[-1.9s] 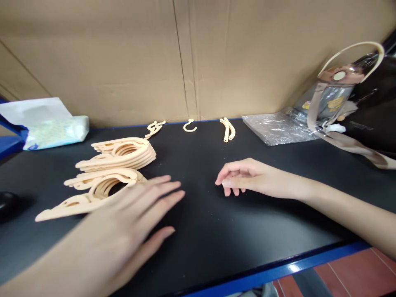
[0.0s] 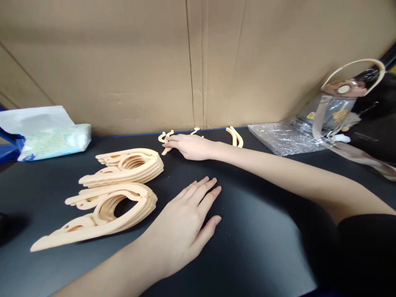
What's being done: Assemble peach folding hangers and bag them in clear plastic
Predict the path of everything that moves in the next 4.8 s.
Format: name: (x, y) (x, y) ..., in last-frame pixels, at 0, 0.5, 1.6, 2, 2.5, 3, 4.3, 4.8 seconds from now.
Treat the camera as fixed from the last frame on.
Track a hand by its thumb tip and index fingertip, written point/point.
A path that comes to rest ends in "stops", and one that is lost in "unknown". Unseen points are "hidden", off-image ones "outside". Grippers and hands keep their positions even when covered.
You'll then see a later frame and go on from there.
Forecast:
peach plastic hanger hook: (196, 131) (196, 131) (198, 148) (210, 177) (214, 177) (214, 177) (240, 224) (226, 217)
peach curved hanger arm: (233, 137) (233, 137) (233, 137) (233, 137) (233, 137) (235, 139) (212, 180) (214, 179)
peach curved hanger arm: (239, 137) (239, 137) (239, 137) (239, 137) (239, 137) (239, 135) (210, 174) (216, 173)
peach notched hanger end piece: (168, 147) (219, 194) (224, 209) (225, 208) (226, 207) (226, 206) (238, 244) (235, 250)
peach notched hanger end piece: (165, 137) (223, 192) (225, 199) (226, 197) (227, 196) (227, 196) (232, 242) (238, 242)
left hand: (216, 217)/(222, 191) (211, 202)/(219, 178) (213, 204)/(216, 184) (214, 206)/(217, 182) (213, 205)/(217, 182) (213, 205)/(217, 183) (216, 229)/(237, 227) (202, 198)/(207, 185)
right hand: (180, 146)/(163, 147) (231, 192)/(209, 194) (214, 158)/(202, 155) (236, 180)/(221, 184) (236, 164)/(225, 158) (235, 157)/(233, 147) (240, 189)/(225, 191) (239, 201)/(236, 199)

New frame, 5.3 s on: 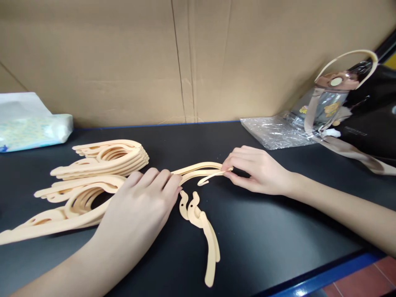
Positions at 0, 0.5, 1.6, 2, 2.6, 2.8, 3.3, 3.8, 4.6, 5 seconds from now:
peach plastic hanger hook: (213, 175) (217, 152) (213, 151) (206, 161) (197, 169) (199, 174) (205, 170) (211, 163) (189, 153) (178, 151)
peach curved hanger arm: (194, 175) (220, 202) (193, 225) (184, 223) (186, 216) (187, 216) (186, 219) (185, 219) (174, 222) (161, 227)
peach curved hanger arm: (196, 167) (196, 167) (196, 167) (196, 167) (196, 167) (196, 167) (196, 167) (196, 167) (208, 165) (242, 155)
left hand: (169, 186)/(171, 189) (183, 171)/(188, 172) (208, 204)/(207, 210) (204, 205)/(203, 206) (205, 206)/(190, 225) (206, 207)/(189, 225) (206, 209)/(190, 227) (205, 207)/(194, 220) (204, 192)/(197, 177) (193, 184)/(193, 175)
right hand: (227, 172)/(225, 175) (225, 161)/(227, 164) (219, 183)/(211, 174) (215, 191)/(210, 182) (213, 196)/(206, 189) (212, 197)/(207, 191) (213, 202)/(207, 201) (214, 201)/(201, 180) (221, 169)/(222, 165) (235, 138)/(230, 145)

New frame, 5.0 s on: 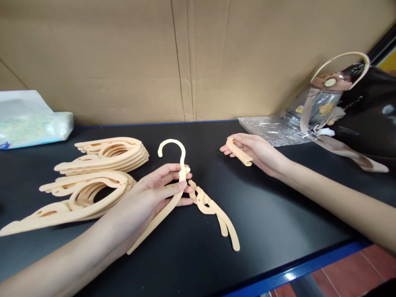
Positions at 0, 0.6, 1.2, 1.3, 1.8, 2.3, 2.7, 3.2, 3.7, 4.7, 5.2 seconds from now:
peach plastic hanger hook: (176, 148) (183, 155) (193, 162) (194, 162) (197, 165) (198, 165) (197, 165) (188, 159) (217, 138) (219, 145) (220, 145)
peach curved hanger arm: (161, 217) (161, 223) (160, 224) (160, 224) (160, 236) (163, 235) (164, 233) (168, 226) (202, 166) (201, 176) (206, 174)
peach curved hanger arm: (239, 153) (231, 173) (222, 183) (221, 184) (222, 190) (221, 193) (221, 195) (226, 182) (237, 153) (249, 162) (250, 163)
peach notched hanger end piece: (218, 211) (218, 211) (218, 211) (218, 211) (218, 211) (218, 211) (218, 211) (218, 211) (218, 211) (227, 219) (212, 200)
left hand: (190, 180)/(191, 171) (193, 175)/(197, 182) (199, 179)/(203, 185) (200, 181)/(203, 186) (204, 187)/(205, 199) (204, 191)/(199, 204) (209, 195)/(198, 206) (205, 189)/(204, 189) (185, 183)/(192, 169) (199, 218)/(219, 212) (200, 194)/(206, 193)
right hand: (231, 136)/(227, 143) (217, 163)/(219, 169) (213, 193)/(211, 190) (213, 196)/(210, 192) (213, 205)/(209, 200) (214, 204)/(208, 200) (214, 206)/(208, 202) (211, 187)/(215, 185) (226, 152)/(235, 156) (221, 172)/(221, 179) (215, 214)/(230, 208)

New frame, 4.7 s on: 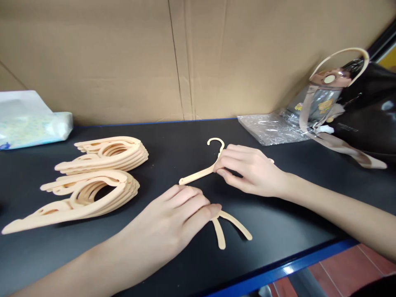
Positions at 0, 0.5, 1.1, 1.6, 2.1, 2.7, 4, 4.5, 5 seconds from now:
peach curved hanger arm: (200, 174) (205, 172) (205, 172) (206, 171) (202, 170) (203, 178) (203, 183) (205, 180) (202, 176)
peach notched hanger end piece: (225, 215) (211, 197) (194, 216) (188, 181) (175, 176) (174, 188) (183, 191) (166, 173) (186, 164)
left hand: (198, 215)/(218, 209) (199, 192)/(205, 191) (204, 191)/(202, 177) (192, 181)/(191, 180) (179, 177)/(166, 197) (191, 188)/(168, 201) (188, 191)/(167, 207) (180, 190)/(181, 182) (173, 183)/(186, 177)
right hand: (220, 170)/(220, 177) (214, 211)/(229, 205) (211, 296)/(210, 232) (215, 171)/(211, 165) (216, 168)/(216, 169) (219, 176)/(216, 175) (217, 179)/(215, 179) (221, 177)/(218, 175) (215, 174)/(214, 174)

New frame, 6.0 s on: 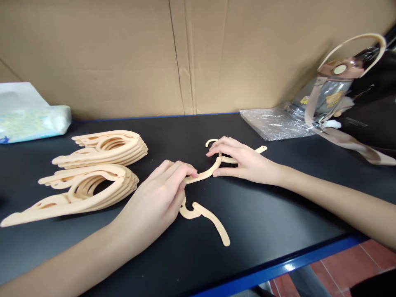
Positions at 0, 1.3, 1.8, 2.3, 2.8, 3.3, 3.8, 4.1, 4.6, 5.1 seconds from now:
peach plastic hanger hook: (212, 143) (197, 156) (183, 165) (178, 165) (174, 168) (172, 172) (172, 172) (174, 172) stops
peach curved hanger arm: (205, 174) (183, 150) (171, 156) (165, 161) (162, 160) (161, 157) (159, 155) (158, 154) (151, 152) (151, 153)
peach curved hanger arm: (239, 158) (204, 176) (192, 184) (190, 186) (183, 193) (184, 193) (185, 193) stops
peach notched hanger end piece: hidden (190, 142) (181, 153) (179, 156) (180, 156) (178, 151) (174, 148) (171, 145) (161, 141) (160, 143)
peach notched hanger end piece: (207, 214) (207, 214) (228, 185) (239, 179) (235, 177) (221, 175) (220, 181) (217, 186) (225, 185) (226, 184)
left hand: (182, 183)/(196, 180) (179, 187)/(200, 183) (164, 178)/(174, 175) (202, 198)/(207, 180) (196, 194)/(200, 197) (198, 195)/(204, 193) (199, 197)/(206, 187) (199, 197)/(208, 189) (200, 195)/(208, 191) (200, 195)/(209, 186)
right hand: (212, 175)/(207, 159) (209, 198)/(211, 194) (233, 182)/(227, 190) (227, 191)/(230, 184) (226, 182)/(228, 187) (216, 180)/(218, 185) (215, 185)/(218, 192) (214, 184)/(218, 193) (213, 195)/(218, 197) (213, 191)/(219, 195)

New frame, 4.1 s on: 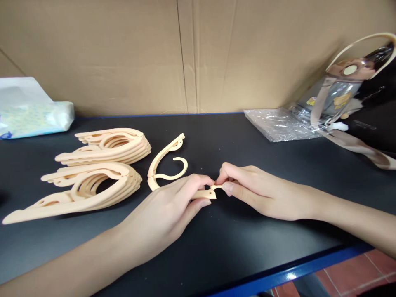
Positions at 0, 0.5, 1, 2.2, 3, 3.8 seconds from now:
peach plastic hanger hook: (178, 172) (178, 169) (180, 171) (181, 172) (182, 171) (191, 174)
peach curved hanger arm: (163, 153) (156, 151) (155, 152) (155, 152) (155, 151) (157, 143)
peach notched hanger end piece: (176, 144) (166, 140) stops
peach notched hanger end piece: (223, 187) (231, 187) (232, 186) (233, 192) (233, 195) (240, 192)
left hand: (204, 197)/(213, 190) (205, 196)/(213, 192) (204, 195)/(214, 187) (202, 195)/(203, 196) (202, 197)/(202, 198) (193, 177)/(191, 156)
right hand: (220, 186)/(223, 195) (219, 196)/(224, 199) (219, 192)/(225, 197) (220, 204)/(229, 202) (220, 205)/(230, 202) (225, 211)/(231, 203)

